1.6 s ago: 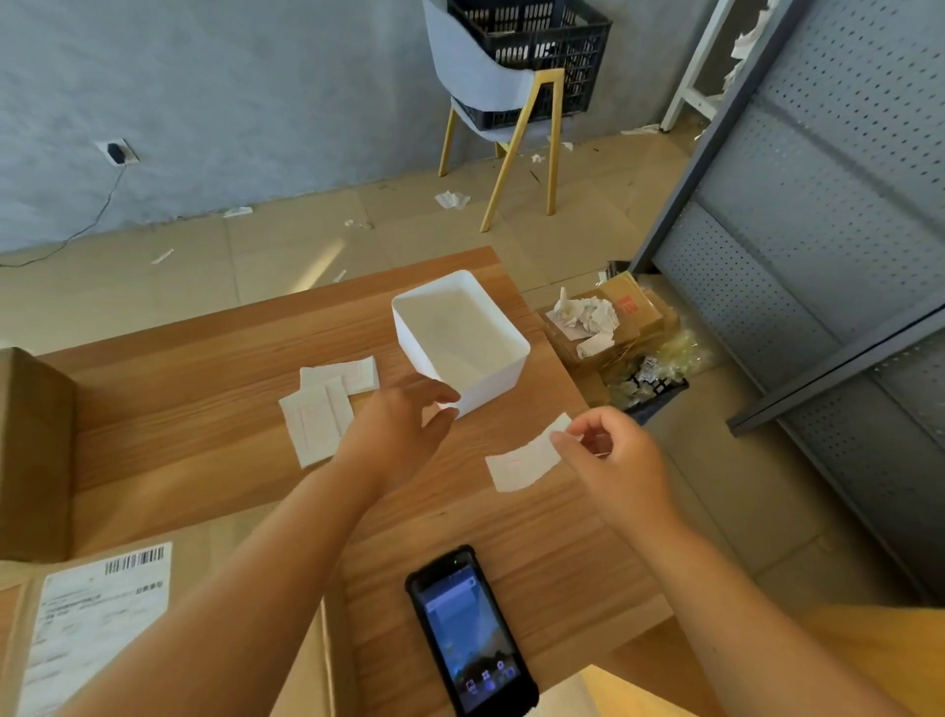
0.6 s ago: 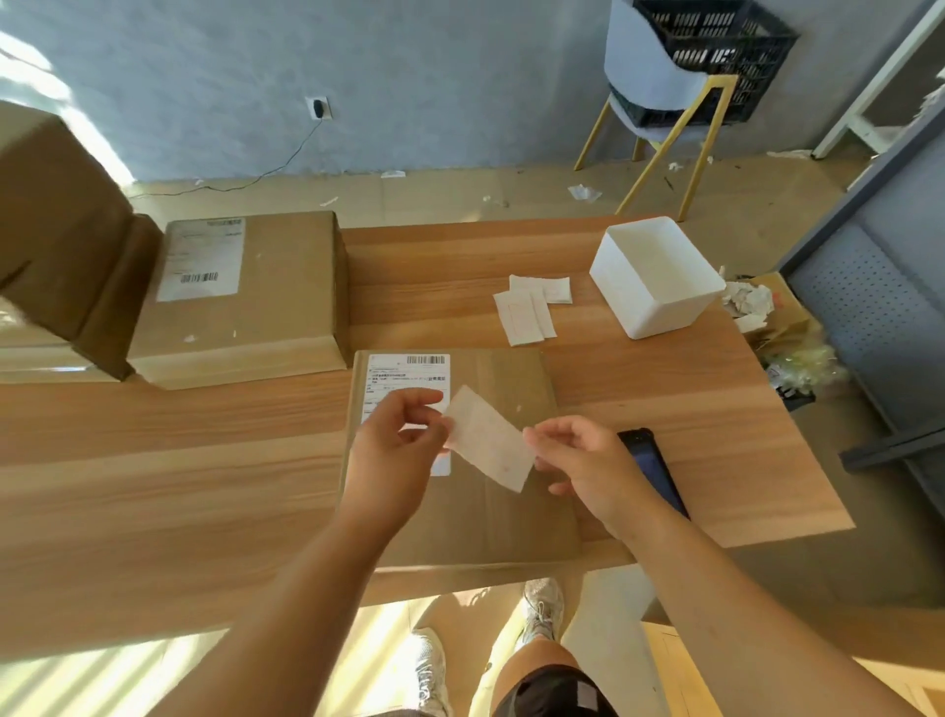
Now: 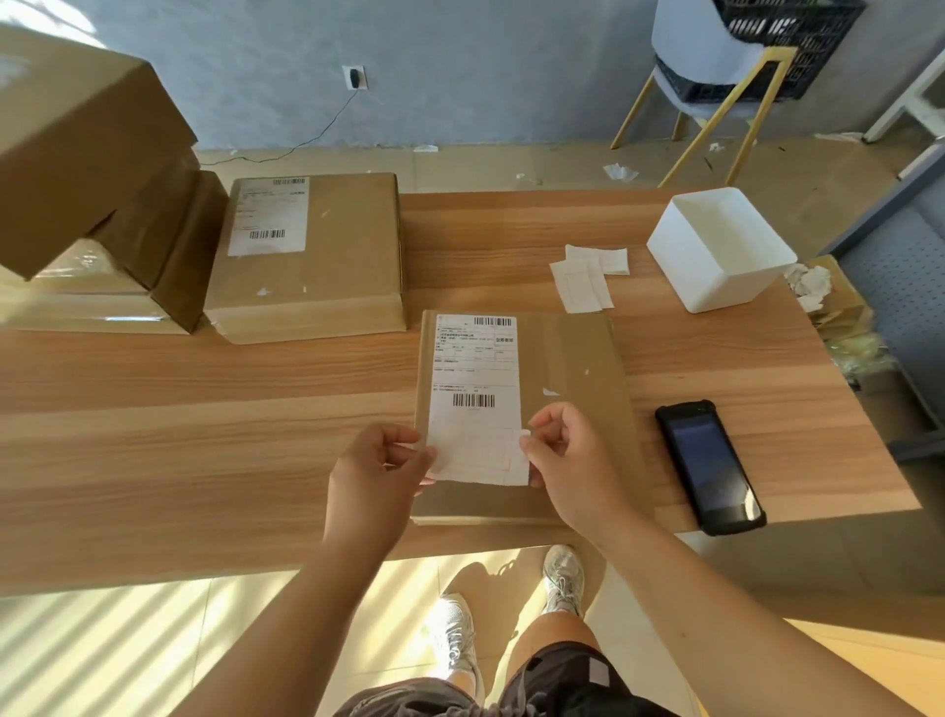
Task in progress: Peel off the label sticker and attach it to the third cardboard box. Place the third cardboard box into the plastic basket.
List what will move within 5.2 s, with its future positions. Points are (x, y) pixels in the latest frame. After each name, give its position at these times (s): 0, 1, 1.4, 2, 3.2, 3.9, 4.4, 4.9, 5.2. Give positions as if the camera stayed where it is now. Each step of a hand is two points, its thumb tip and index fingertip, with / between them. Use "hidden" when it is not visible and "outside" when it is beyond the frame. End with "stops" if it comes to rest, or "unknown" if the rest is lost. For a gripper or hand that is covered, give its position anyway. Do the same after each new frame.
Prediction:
flat cardboard box with shipping label: (529, 414) (529, 414) (529, 414) (526, 413) outside outside outside outside outside
white label sticker: (478, 455) (472, 471) (473, 470) (471, 471) outside outside outside outside outside
left hand: (429, 448)/(417, 440) (432, 469)/(440, 434) (435, 473)/(435, 430) (429, 401)/(410, 390) outside outside outside outside outside
right hand: (525, 434)/(530, 430) (503, 460)/(501, 446) (499, 482)/(500, 462) (602, 388)/(631, 366) (105, 470)/(123, 468) outside outside outside outside

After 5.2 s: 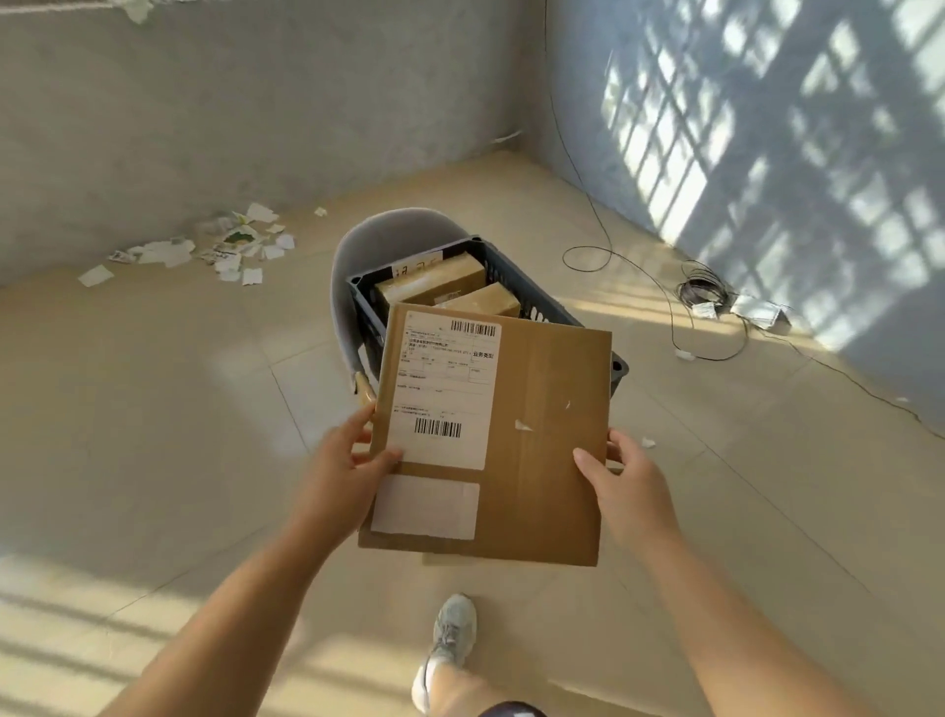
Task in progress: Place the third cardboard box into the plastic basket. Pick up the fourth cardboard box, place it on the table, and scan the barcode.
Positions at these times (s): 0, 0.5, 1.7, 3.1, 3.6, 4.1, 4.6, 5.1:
flat cardboard box with shipping label: (490, 435) (518, 315) (496, 352) (535, 428) hidden hidden hidden hidden
white label sticker: (425, 507) (463, 345) (461, 365) hidden hidden hidden hidden hidden
left hand: (401, 444)/(389, 398) (452, 310)/(450, 298) (462, 350)/(470, 340) outside outside outside unknown
right hand: (579, 442)/(591, 426) (580, 333)/(594, 336) (503, 410)/(535, 406) outside unknown

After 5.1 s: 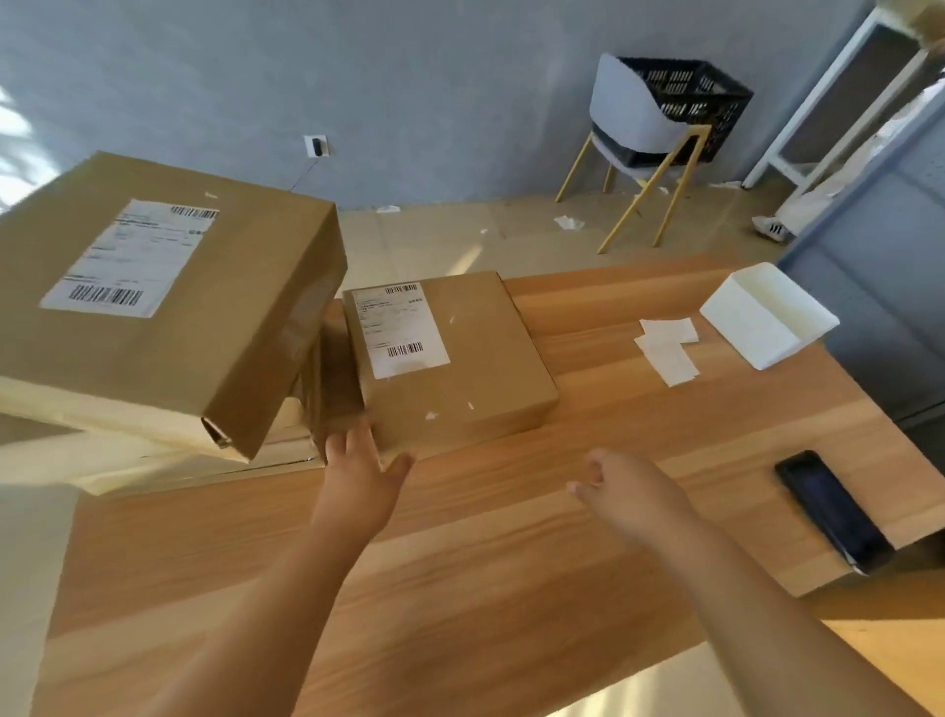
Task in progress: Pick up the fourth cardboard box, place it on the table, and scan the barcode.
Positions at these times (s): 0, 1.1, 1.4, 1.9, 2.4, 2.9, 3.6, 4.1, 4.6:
thick cardboard box with shipping label: (447, 362) (583, 425) stops
black handheld barcode scanner: (834, 512) (834, 512) (834, 512) (818, 507) (778, 501) (702, 414) (658, 434) (725, 449) (750, 485)
left hand: (413, 450)/(370, 419) (564, 501)/(497, 459) (630, 488)/(604, 454) (693, 474)/(663, 472) (696, 485)/(659, 470) (570, 516)/(544, 484) (563, 506)/(518, 479) (610, 468)/(590, 447) (658, 442)/(643, 411)
right hand: (567, 475)/(583, 450) (665, 443)/(660, 405) (732, 438)/(719, 416) (812, 516)/(843, 456) (789, 516)/(811, 479) (734, 450)/(739, 393) (732, 468)/(709, 412) (748, 474)/(773, 430) (774, 482)/(810, 456)

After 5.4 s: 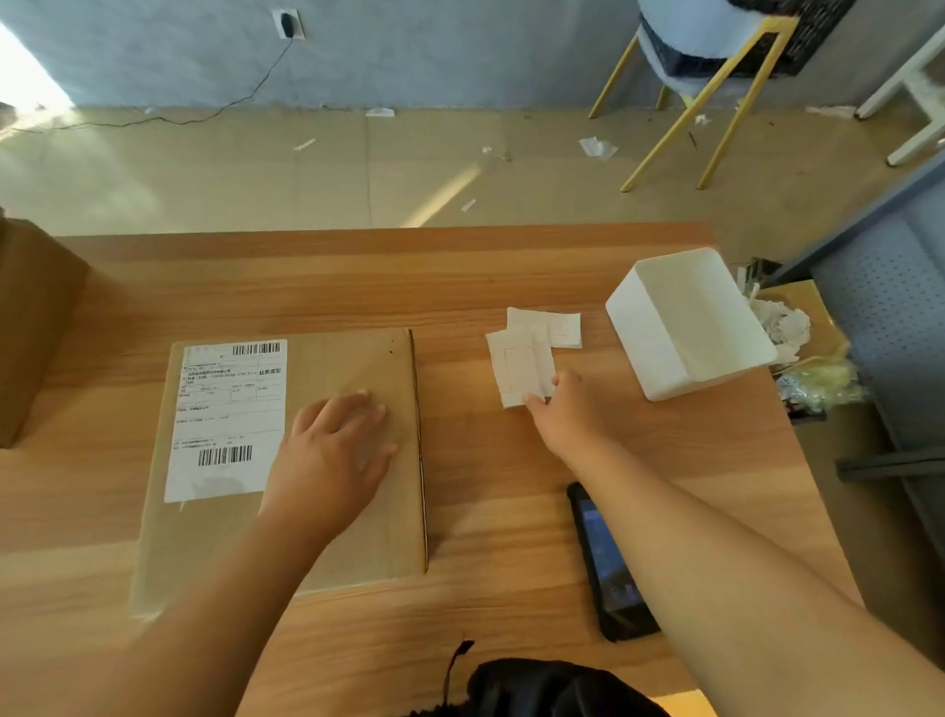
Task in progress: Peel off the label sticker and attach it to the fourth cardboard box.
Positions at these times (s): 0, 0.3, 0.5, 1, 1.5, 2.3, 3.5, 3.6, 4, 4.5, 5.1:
white label sticker with red outline: (515, 368) (511, 368) (513, 369) (506, 353) (367, 464) (352, 441) (302, 465) (280, 452) (293, 521) (472, 495) (659, 457)
white sticker backing paper: hidden hidden hidden hidden hidden hidden hidden hidden (233, 488) (348, 516) (523, 408)
left hand: (392, 447)/(381, 418) (390, 445)/(380, 420) (390, 444)/(380, 420) (379, 440)/(369, 409) (306, 450)/(315, 423) (271, 483)/(286, 495) (290, 479)/(295, 497) (292, 483)/(295, 503) (277, 516)/(279, 534) (278, 515)/(277, 534) (518, 387)/(531, 375)
right hand: (526, 391)/(553, 379) (512, 387)/(536, 380) (524, 390)/(540, 383) (528, 367)/(517, 368) (393, 450)/(391, 436) (370, 457)/(354, 439) (324, 473)/(310, 467) (303, 491)/(290, 483) (326, 492)/(309, 511) (537, 476)/(521, 486) (686, 430)/(678, 441)

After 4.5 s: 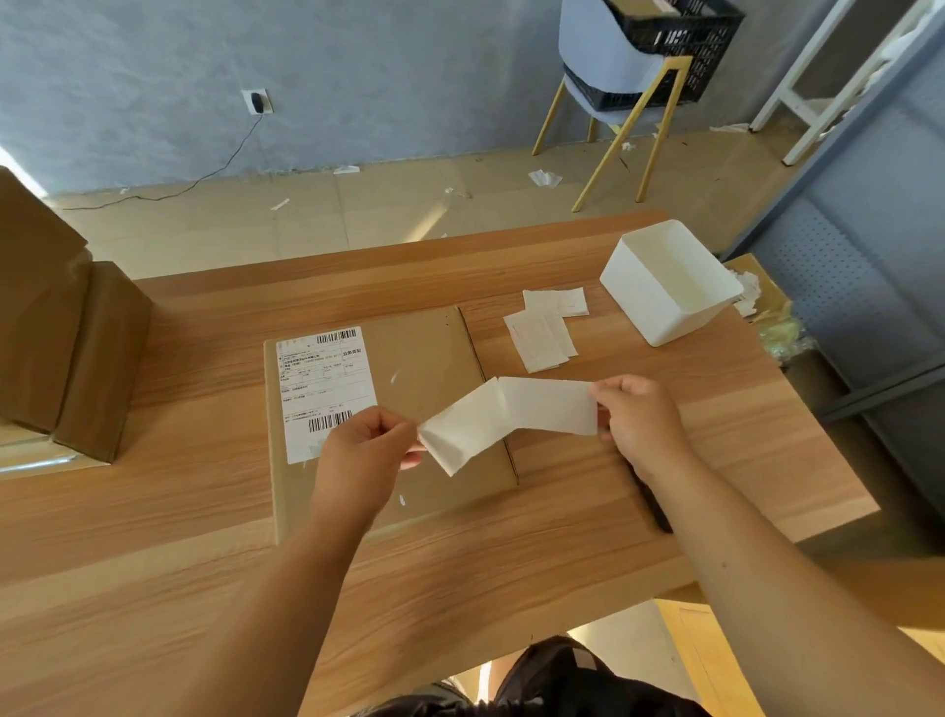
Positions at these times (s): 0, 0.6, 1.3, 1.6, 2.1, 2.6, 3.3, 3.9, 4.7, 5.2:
white label sticker with red outline: (549, 405) (676, 358) (774, 328) (766, 337) (692, 377) (529, 443) (390, 460) (339, 484) stops
white sticker backing paper: (464, 427) (573, 335) hidden hidden hidden hidden hidden hidden hidden hidden
left hand: (405, 438)/(413, 447) (566, 320)/(574, 310) (677, 282)/(684, 276) (685, 305)/(684, 293) (638, 350)/(638, 347) (495, 402)/(509, 388) (332, 469)/(326, 449) (293, 492)/(286, 503) (297, 500)/(297, 468) (292, 504)/(290, 467)
right hand: (595, 382)/(584, 394) (694, 334)/(691, 343) (797, 312)/(793, 321) (805, 331)/(791, 324) (709, 350)/(712, 337) (531, 410)/(539, 371) (434, 456)/(437, 454) (373, 463)/(391, 446) (357, 474)/(359, 441) (393, 489)/(392, 458)

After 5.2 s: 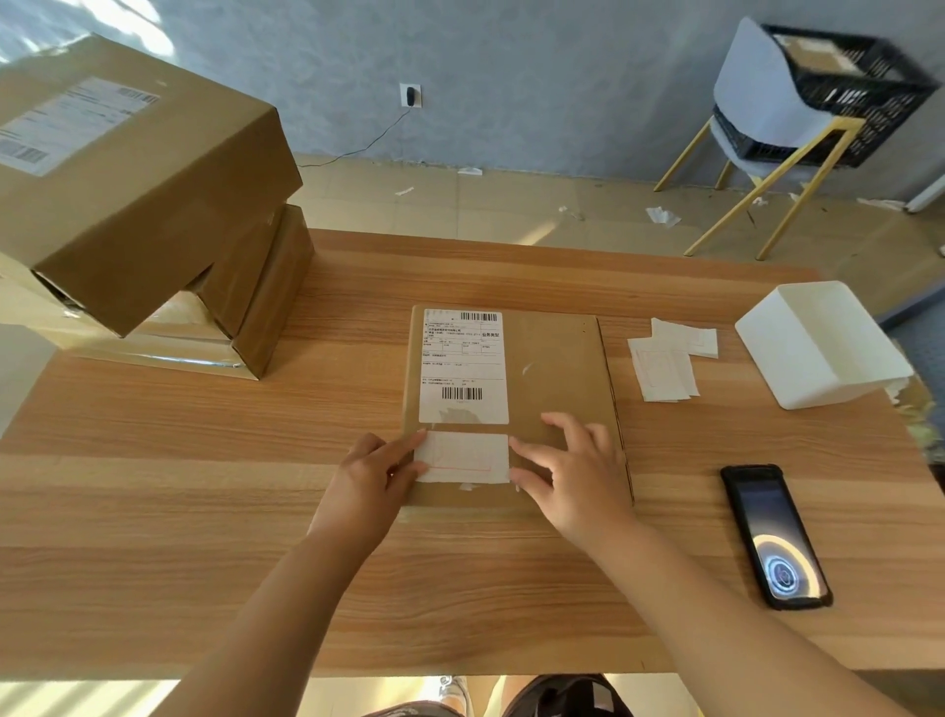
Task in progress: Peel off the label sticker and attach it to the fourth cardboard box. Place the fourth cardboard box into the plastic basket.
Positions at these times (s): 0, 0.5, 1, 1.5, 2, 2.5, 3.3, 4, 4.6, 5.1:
thick cardboard box with shipping label: (515, 408) (510, 409) (519, 450) (271, 569) outside outside outside outside outside outside
white label sticker with red outline: (462, 457) (459, 458) (483, 515) outside outside outside outside outside outside outside
left hand: (417, 460)/(421, 425) (412, 407)/(393, 398) (427, 487)/(417, 474) outside outside outside unknown
right hand: (509, 474)/(511, 444) (586, 408)/(625, 388) (593, 416)/(606, 413) (338, 513)/(365, 454) outside outside outside outside outside outside

